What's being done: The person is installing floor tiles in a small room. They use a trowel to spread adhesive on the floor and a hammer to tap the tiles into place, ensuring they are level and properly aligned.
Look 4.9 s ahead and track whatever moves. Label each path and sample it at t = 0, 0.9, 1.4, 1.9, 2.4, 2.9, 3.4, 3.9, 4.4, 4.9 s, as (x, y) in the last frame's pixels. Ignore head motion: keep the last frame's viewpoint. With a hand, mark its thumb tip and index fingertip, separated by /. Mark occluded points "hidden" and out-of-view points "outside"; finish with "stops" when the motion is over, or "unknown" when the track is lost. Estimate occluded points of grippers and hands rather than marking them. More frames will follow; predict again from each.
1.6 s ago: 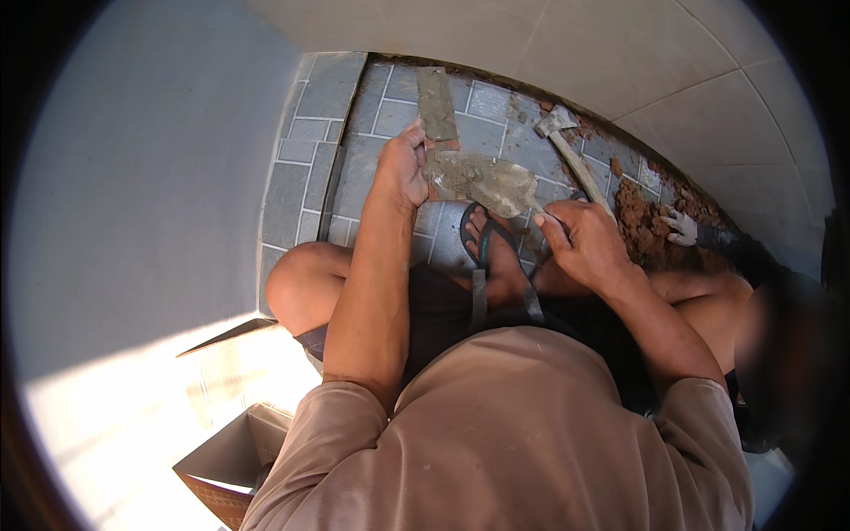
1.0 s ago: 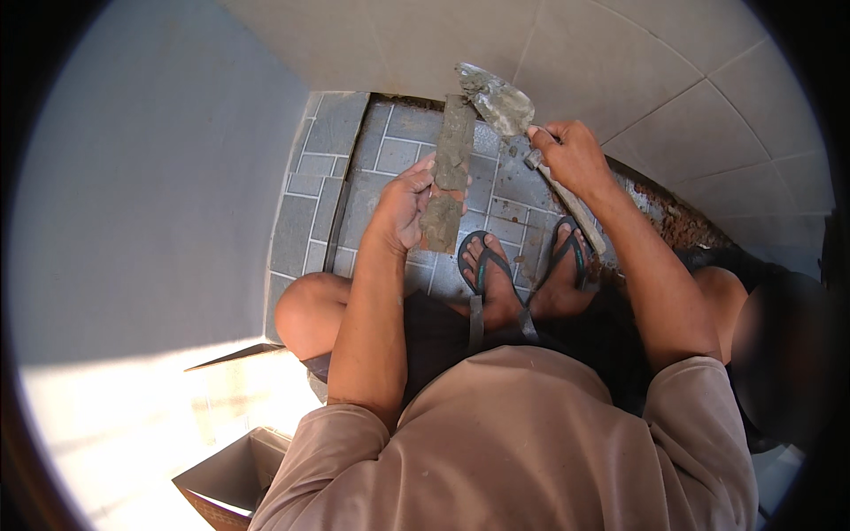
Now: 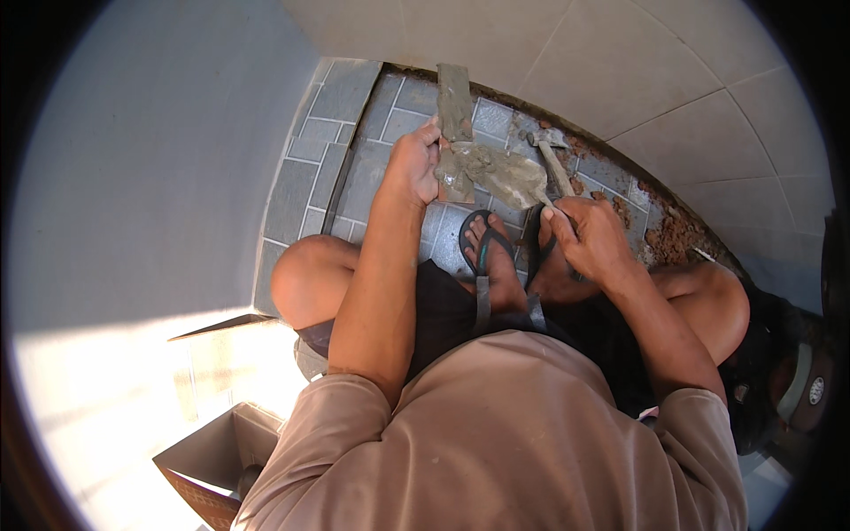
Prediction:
narrow mortar-coated tile strip: (456, 133) (441, 134) (418, 120) (398, 130) (420, 133) (399, 171) (398, 172) (401, 169) (391, 171) (376, 157)
wooden-handled trowel: (517, 179) (493, 150) (504, 172) (508, 180) (500, 92) (445, 84) (470, 64) (452, 115) (454, 88) (437, 176)
left hand: (437, 122)/(459, 113) (423, 127)/(443, 113) (397, 114)/(419, 100) (371, 131)/(390, 114) (399, 130)/(418, 108) (379, 167)/(398, 140) (379, 173)/(400, 143) (386, 172)/(405, 147) (378, 173)/(397, 153) (361, 160)/(378, 145)
right hand: (552, 214)/(558, 223) (532, 199)/(530, 179) (532, 213)/(534, 192) (542, 221)/(541, 199) (529, 154)/(533, 138) (498, 121)/(499, 109) (495, 115)/(504, 115) (489, 158)/(490, 144) (480, 116)/(480, 138) (481, 200)/(503, 217)

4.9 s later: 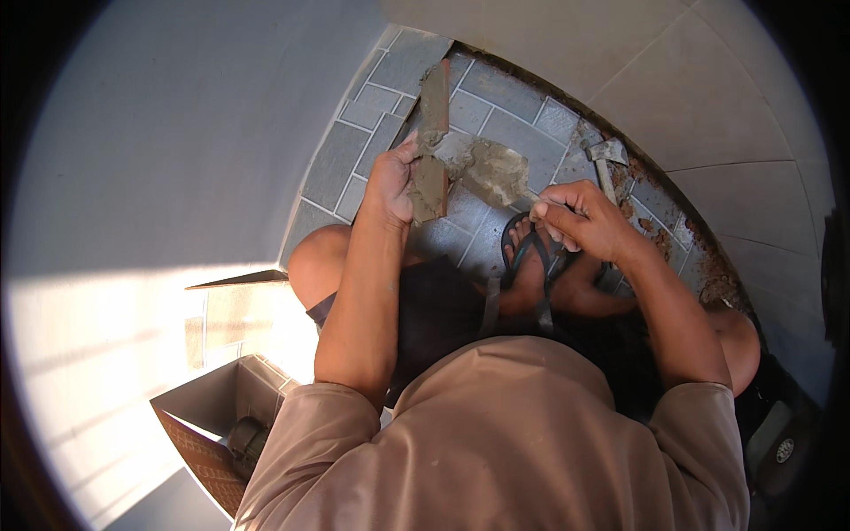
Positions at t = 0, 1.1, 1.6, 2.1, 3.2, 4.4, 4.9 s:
narrow mortar-coated tile strip: (432, 138) (465, 149) (470, 136) (458, 112) (430, 87) (434, 79) (436, 74)
wooden-handled trowel: (495, 174) (572, 161) stops
left hand: (417, 138)/(436, 126) (443, 147)/(457, 137) (445, 131)/(446, 134) (379, 97)/(377, 103) (415, 128)/(417, 95) (412, 121)/(414, 96) (417, 113)/(411, 91)
right hand: (535, 208)/(553, 230) (504, 150)/(495, 153) (482, 140)/(464, 137) (462, 114)/(455, 115) (430, 90)/(441, 89) (427, 91)/(442, 77) (431, 85)/(442, 74)

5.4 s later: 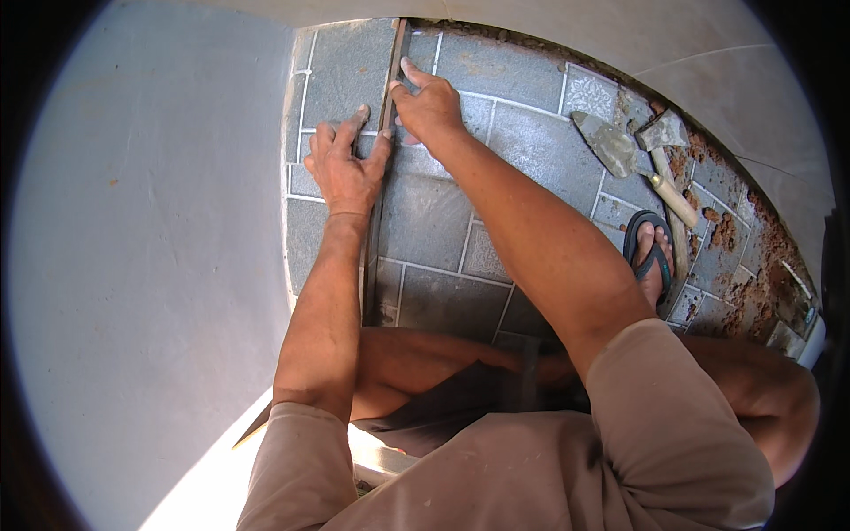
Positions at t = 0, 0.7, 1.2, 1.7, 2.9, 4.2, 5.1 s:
wooden-handled hatchet hammer: (667, 177) (667, 177) (668, 176) (677, 176) (459, 154) (591, 185) (537, 101)
left hand: (388, 139)/(367, 114) (392, 146)/(369, 110) (380, 146)/(364, 107) (364, 143)/(366, 109) (389, 154)/(363, 107) (393, 135)/(367, 109) (390, 136)/(355, 106)
right hand: (393, 86)/(403, 66) (396, 95)/(407, 73) (653, 158)/(667, 160) (662, 164)/(673, 148) (436, 125)/(450, 112) (629, 111)/(616, 126) (572, 105)/(564, 102)

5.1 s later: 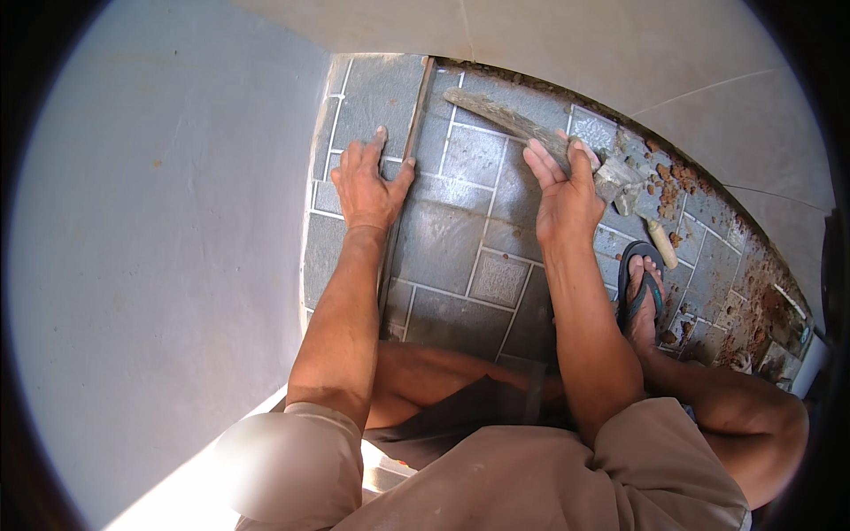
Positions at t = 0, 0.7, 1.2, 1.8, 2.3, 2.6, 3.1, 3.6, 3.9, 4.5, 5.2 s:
wooden-handled hatchet hammer: (545, 139) (535, 133) (533, 126) (540, 122) (530, 118) (533, 118) (529, 118) (531, 135) (532, 142) (544, 122) (537, 116)
left hand: (411, 165)/(380, 133) (412, 165)/(382, 133) (413, 165)/(384, 132) (413, 165)/(385, 130) (412, 164)/(385, 132) (413, 163)/(386, 130) (414, 163)/(388, 131) (414, 182)/(385, 130) (408, 169)/(387, 128) stops

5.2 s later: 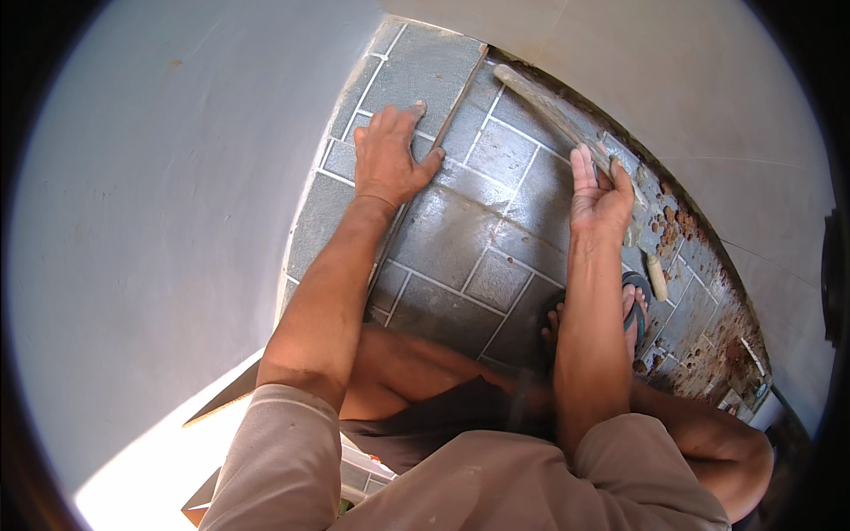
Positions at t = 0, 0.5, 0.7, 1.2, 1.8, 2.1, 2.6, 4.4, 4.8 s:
wooden-handled hatchet hammer: (571, 133) (565, 131) (561, 128) (563, 127) (617, 178) (595, 189) (585, 193) (558, 168) (571, 157)
left hand: (439, 154)/(421, 107) (440, 152)/(422, 108) (435, 143)/(425, 108) (434, 143)/(422, 106) (432, 154)/(412, 110) (434, 167)/(404, 106) (408, 161)/(395, 115) (435, 154)/(409, 111) (436, 153)/(414, 114)
right hand: (611, 159)/(602, 155) (610, 161)/(601, 155) (609, 157)/(600, 151) (610, 154)/(602, 147) (601, 162)/(590, 160) (626, 195)/(612, 186) (601, 193)/(592, 181) (587, 173)/(578, 166) (608, 170)/(600, 166)

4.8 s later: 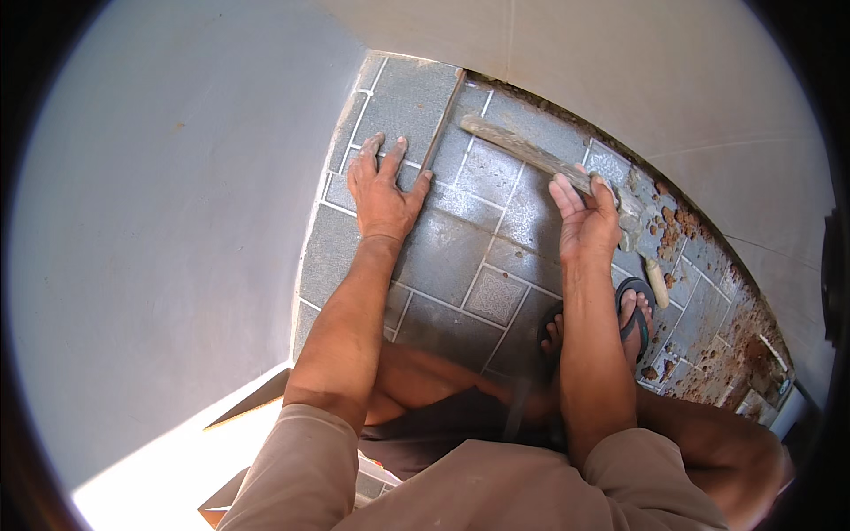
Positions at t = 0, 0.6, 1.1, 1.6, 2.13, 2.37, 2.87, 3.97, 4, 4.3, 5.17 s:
wooden-handled hatchet hammer: (558, 169) (550, 151) (565, 205) (537, 230) (544, 234) (543, 233) (542, 233) (548, 231) (548, 232) (545, 235) (583, 157)
right hand: (594, 178)/(588, 174) (589, 164)/(581, 160) (613, 180)/(597, 183) (523, 192)/(546, 196) (526, 190)/(555, 201) (525, 198)/(554, 199) stops

